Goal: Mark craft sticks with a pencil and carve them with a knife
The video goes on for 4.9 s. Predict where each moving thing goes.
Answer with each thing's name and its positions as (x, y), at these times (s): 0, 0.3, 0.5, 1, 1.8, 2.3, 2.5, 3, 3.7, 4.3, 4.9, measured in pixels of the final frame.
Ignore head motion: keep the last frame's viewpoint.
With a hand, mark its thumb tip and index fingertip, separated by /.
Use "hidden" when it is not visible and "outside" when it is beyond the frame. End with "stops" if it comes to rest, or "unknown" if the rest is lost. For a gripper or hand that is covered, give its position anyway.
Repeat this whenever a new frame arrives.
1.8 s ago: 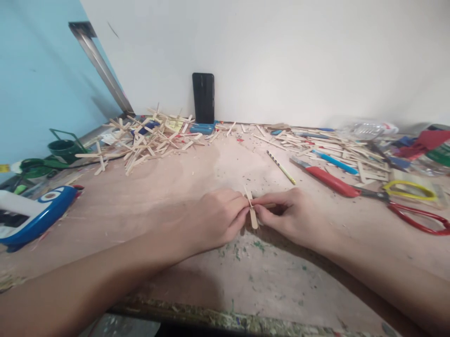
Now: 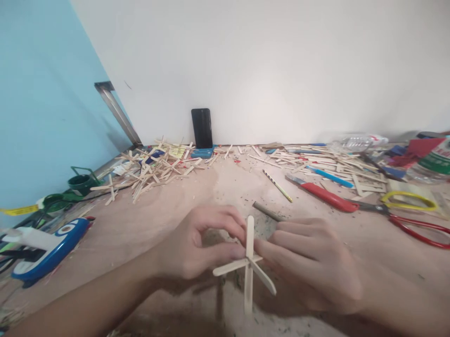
notched wooden craft stick: (250, 262) (249, 264) (249, 262) (250, 262) (248, 250) (252, 274) (251, 277) (264, 223) (258, 213) (267, 190) (270, 187)
slotted wooden craft stick: (250, 261) (250, 265) (249, 265) (249, 262) (248, 256) (258, 288) (252, 282) (237, 261) (238, 237) (231, 230) (241, 213)
notched wooden craft stick: (243, 263) (242, 267) (243, 268) (245, 260) (256, 257) (261, 283) hidden hidden hidden hidden hidden
left hand: (250, 250)/(251, 256) (243, 254)/(257, 250) (249, 265)/(262, 261) (238, 247)/(251, 245) (236, 245)/(249, 252) (249, 268)/(255, 278) (248, 284)/(260, 304) (224, 234)/(232, 247) (222, 218)/(229, 228) (223, 221)/(229, 224) (239, 212)/(238, 212)
right hand: (269, 258)/(260, 260) (269, 255)/(259, 259) (275, 262)/(258, 264) (275, 258)/(281, 281) (276, 234)/(288, 245) (252, 266)/(275, 285) (258, 253)/(279, 274) (266, 219)/(287, 234) (264, 212)/(276, 228) (268, 187)/(270, 200) (273, 188)/(270, 190)

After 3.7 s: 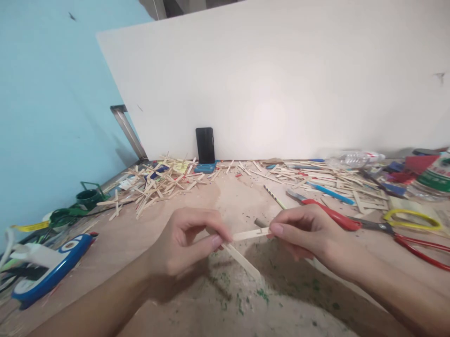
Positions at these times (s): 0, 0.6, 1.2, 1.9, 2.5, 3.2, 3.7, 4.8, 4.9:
notched wooden craft stick: (259, 232) (267, 208) (270, 204) (276, 203) (276, 200) (277, 196) (275, 206) (253, 223) (249, 226)
slotted wooden craft stick: (239, 257) (232, 249) (241, 230) (239, 222) stops
notched wooden craft stick: hidden hidden hidden hidden hidden (232, 164) (218, 199) (225, 218) (228, 222)
left hand: (224, 237)/(230, 248) (224, 239)/(231, 243) (240, 230)/(239, 230) (230, 168)/(228, 161) (224, 167)/(223, 160) (238, 167)/(235, 163) (223, 199)/(220, 198) (231, 225)/(224, 222) (239, 229)/(233, 229)
right hand: (264, 232)/(277, 247) (267, 206)/(271, 217) (272, 206)/(270, 208) (277, 204)/(272, 206) (275, 202)/(274, 206) (281, 199)/(279, 202) (271, 208)/(272, 209) (257, 224)/(254, 226) (253, 227)/(249, 229)

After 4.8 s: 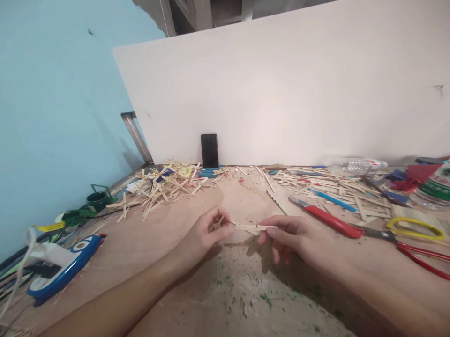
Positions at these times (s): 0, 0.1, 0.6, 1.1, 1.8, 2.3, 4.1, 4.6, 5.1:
notched wooden craft stick: (256, 227) (252, 231) (257, 227) (251, 235) (246, 269) hidden hidden hidden hidden
notched wooden craft stick: (229, 222) (232, 226) hidden hidden hidden (234, 249) hidden hidden hidden
left hand: (235, 229)/(228, 226) (243, 234)/(237, 233) (247, 233)/(235, 241) (242, 230)/(235, 240) (250, 240)/(242, 246) (253, 249)/(240, 263) (205, 223)/(207, 228) unknown
right hand: (260, 229)/(257, 231) (256, 232)/(252, 234) (258, 226)/(252, 231) (254, 239)/(255, 252) (239, 280)/(255, 296) (240, 282)/(258, 300) (303, 186)/(304, 179) (314, 183)/(315, 177) (313, 184)/(315, 179)

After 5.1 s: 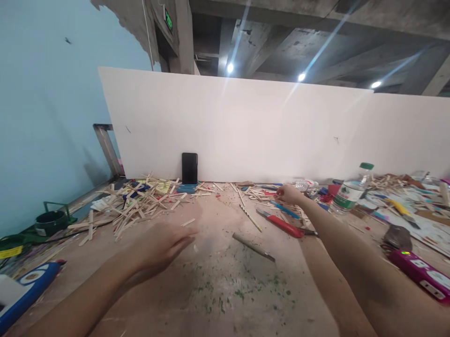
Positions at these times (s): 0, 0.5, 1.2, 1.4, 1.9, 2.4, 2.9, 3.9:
plain wooden craft stick: hidden hidden (212, 260) (212, 260) (215, 261) (219, 261) (219, 242) (216, 235)
right hand: (274, 197)/(275, 193) (271, 192)/(271, 189) (224, 231)/(221, 234) (239, 224)/(234, 228) (257, 233)/(260, 230) (244, 214)/(243, 208) (250, 200)/(246, 200) (231, 224)/(247, 232)

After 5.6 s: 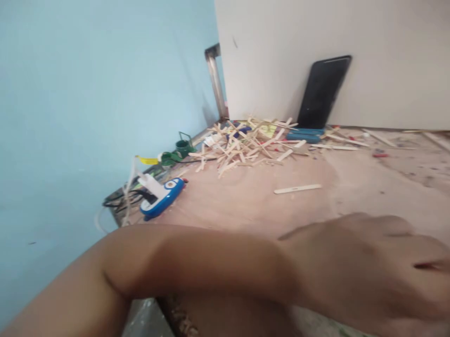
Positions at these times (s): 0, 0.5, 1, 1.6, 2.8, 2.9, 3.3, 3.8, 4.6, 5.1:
plain wooden craft stick: hidden outside (427, 281) hidden hidden hidden hidden hidden hidden hidden
plain wooden craft stick: outside outside outside (448, 315) outside (447, 311) outside stops
left hand: (436, 301)/(407, 294) (437, 270)/outside (412, 284)/(434, 309) (397, 292)/(415, 315) (403, 301)/(416, 313) (406, 302)/(415, 313) (409, 302)/(411, 314) (399, 302)/(411, 312) (395, 303)/(407, 313) (397, 307)/(404, 316)

